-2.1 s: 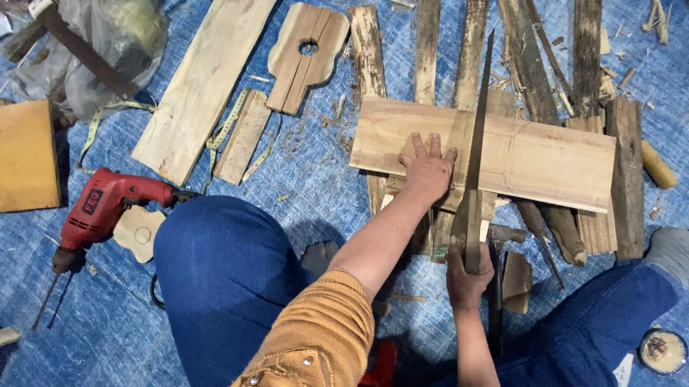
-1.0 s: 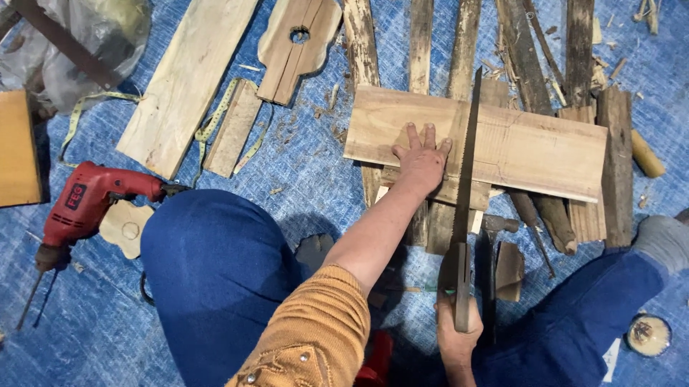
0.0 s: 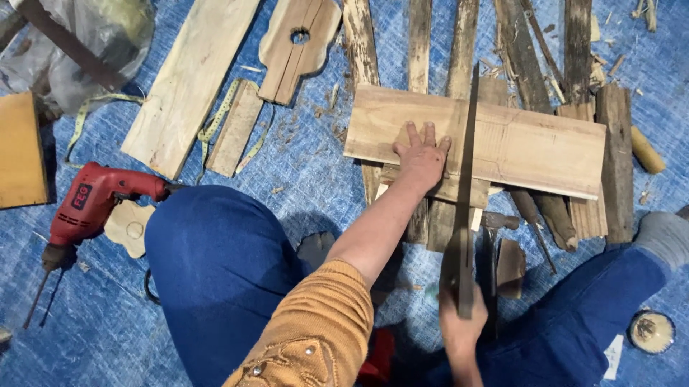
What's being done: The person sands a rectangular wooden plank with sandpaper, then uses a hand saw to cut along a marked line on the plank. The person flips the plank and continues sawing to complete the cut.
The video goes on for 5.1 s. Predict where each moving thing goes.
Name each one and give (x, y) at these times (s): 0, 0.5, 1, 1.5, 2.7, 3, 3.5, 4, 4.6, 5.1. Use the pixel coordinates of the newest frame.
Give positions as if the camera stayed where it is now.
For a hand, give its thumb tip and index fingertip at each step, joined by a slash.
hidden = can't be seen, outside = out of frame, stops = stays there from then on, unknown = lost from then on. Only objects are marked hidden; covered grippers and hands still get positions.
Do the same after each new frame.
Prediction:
hand saw with wooden handle: (464, 210) (470, 164) (470, 205) (465, 186) (467, 239) (468, 251) (475, 136) (463, 240) (471, 246) (474, 120)
left hand: (437, 160)/(447, 143) (432, 159)/(448, 141) (429, 166)/(450, 139) (424, 167)/(448, 140) (433, 163)/(451, 142) (431, 167)/(451, 143) (436, 167)/(447, 149) (432, 163)/(450, 141) (430, 170)/(451, 142) (436, 163)/(448, 147)
right hand: (448, 280)/(449, 289) (449, 233)/(456, 236) (454, 275)/(458, 279) (443, 254)/(447, 262) unknown

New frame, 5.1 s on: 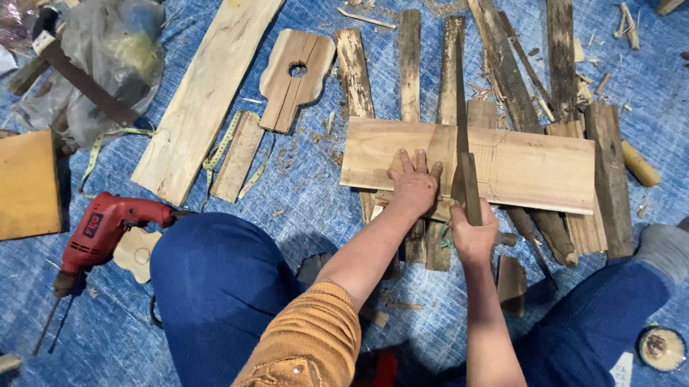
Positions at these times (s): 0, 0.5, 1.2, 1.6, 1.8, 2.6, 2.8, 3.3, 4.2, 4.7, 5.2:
hand saw with wooden handle: (463, 142) (455, 245) (469, 269) (468, 158) (465, 164) (468, 180) (469, 184) (467, 150) (454, 249) (469, 153) (452, 252)
left hand: (430, 183)/(441, 167) (421, 191)/(443, 164) (421, 187)/(444, 163) (437, 182)/(442, 170) (449, 161)/(445, 142) (451, 155)/(450, 135) (451, 157)/(450, 137) (450, 162)/(449, 144) stops
right hand: (455, 203)/(456, 210) (435, 316)/(444, 317) (460, 345)/(463, 353) (459, 219)/(461, 226) (458, 222)/(459, 224) unknown

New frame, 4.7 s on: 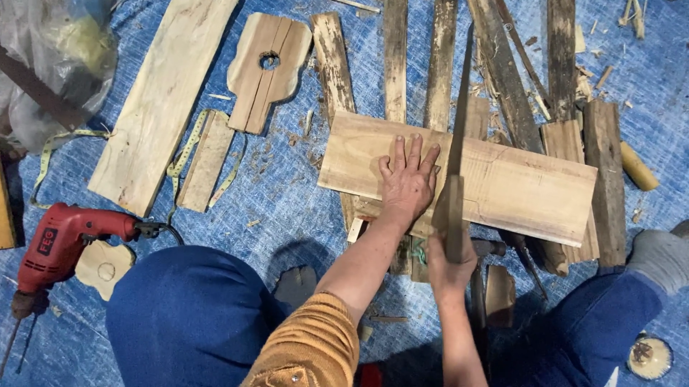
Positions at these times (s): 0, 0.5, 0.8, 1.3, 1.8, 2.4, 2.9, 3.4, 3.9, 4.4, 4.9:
hand saw with wooden handle: (455, 163) (438, 265) (455, 158) (441, 254) (455, 166) (443, 273) (457, 153) (440, 273) (456, 155) (441, 277) (455, 237)
right hand: (431, 235)/(436, 232) (407, 355)/(420, 360) (436, 224)/(437, 227) (412, 340)/(421, 350) (435, 234)/(443, 226) (419, 364)/(427, 381) (435, 220)/(440, 229) (443, 363)/(433, 361) (438, 225)/(446, 232) (414, 367)/(422, 382) (441, 323)/(444, 331)

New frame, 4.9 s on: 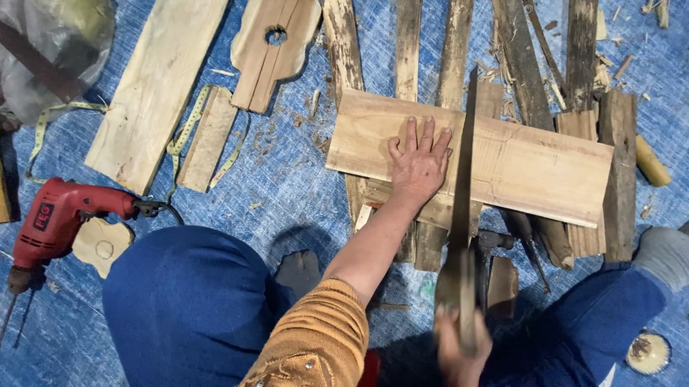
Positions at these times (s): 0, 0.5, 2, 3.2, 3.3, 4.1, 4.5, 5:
rectangular wooden plank with pencil marks: (470, 156) (467, 157) (471, 157) (470, 156) (467, 155) (475, 171) (464, 186) (471, 208)
hand saw with wooden handle: (461, 226) (457, 182) (457, 220) (467, 154) (466, 138) (478, 169) (490, 239) (620, 367)
left hand: (447, 153)/(448, 131) (442, 154)/(444, 130) (450, 152)/(449, 137) (448, 150)/(446, 134) (447, 150)/(444, 133) (361, 163)/(337, 133) (334, 183)/(323, 180) (333, 196)/(329, 192)
right hand: (442, 312)/(445, 319) (432, 265)/(439, 268) (435, 303)/(455, 307) (445, 232)/(455, 239) (446, 214)/(452, 213) (445, 219)/(449, 222) (447, 256)/(449, 260) (498, 315)/(503, 318)

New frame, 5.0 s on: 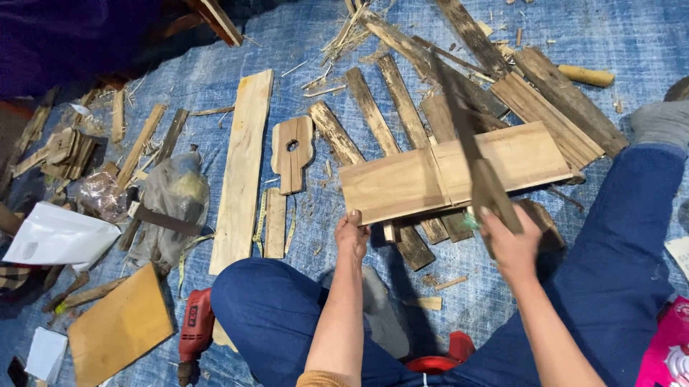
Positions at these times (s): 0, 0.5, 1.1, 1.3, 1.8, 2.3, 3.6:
rectangular wooden plank with pencil marks: (455, 173) (477, 178) (360, 142) (353, 147) (382, 197) (442, 186) (447, 219)
hand saw with wooden handle: (474, 157) (574, 201) (536, 189) (520, 191) (511, 200) (515, 185) (515, 185)
left hand: (356, 210)/(355, 212) (387, 198)/(392, 198) (264, 197)/(271, 183) (269, 207)/(278, 198) (313, 234)/(312, 248) (280, 217)/(289, 227) (269, 198)/(285, 203)
right hand: (480, 211)/(485, 212) (549, 262)/(549, 268) (507, 243)/(518, 246) (487, 259)/(502, 255) (488, 257)/(498, 255) (596, 187)/(589, 198) (629, 223)/(636, 209)

